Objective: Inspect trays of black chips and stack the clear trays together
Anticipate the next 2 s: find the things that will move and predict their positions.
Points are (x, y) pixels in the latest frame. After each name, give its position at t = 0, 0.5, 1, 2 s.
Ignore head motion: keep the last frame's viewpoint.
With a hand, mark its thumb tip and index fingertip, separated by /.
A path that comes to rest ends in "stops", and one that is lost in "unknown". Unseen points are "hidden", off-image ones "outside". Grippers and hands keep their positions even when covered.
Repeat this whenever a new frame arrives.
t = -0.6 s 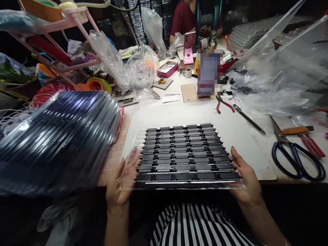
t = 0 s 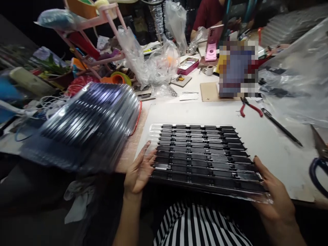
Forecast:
clear plastic tray of black chips: (200, 157) (198, 155) (198, 154) (198, 147)
left hand: (145, 154)/(149, 142) (145, 154)/(150, 144) (147, 153)/(151, 142) (150, 161)/(148, 144)
right hand: (250, 160)/(248, 157) (257, 164)/(244, 152) (247, 160)/(240, 151) (248, 158)/(242, 149)

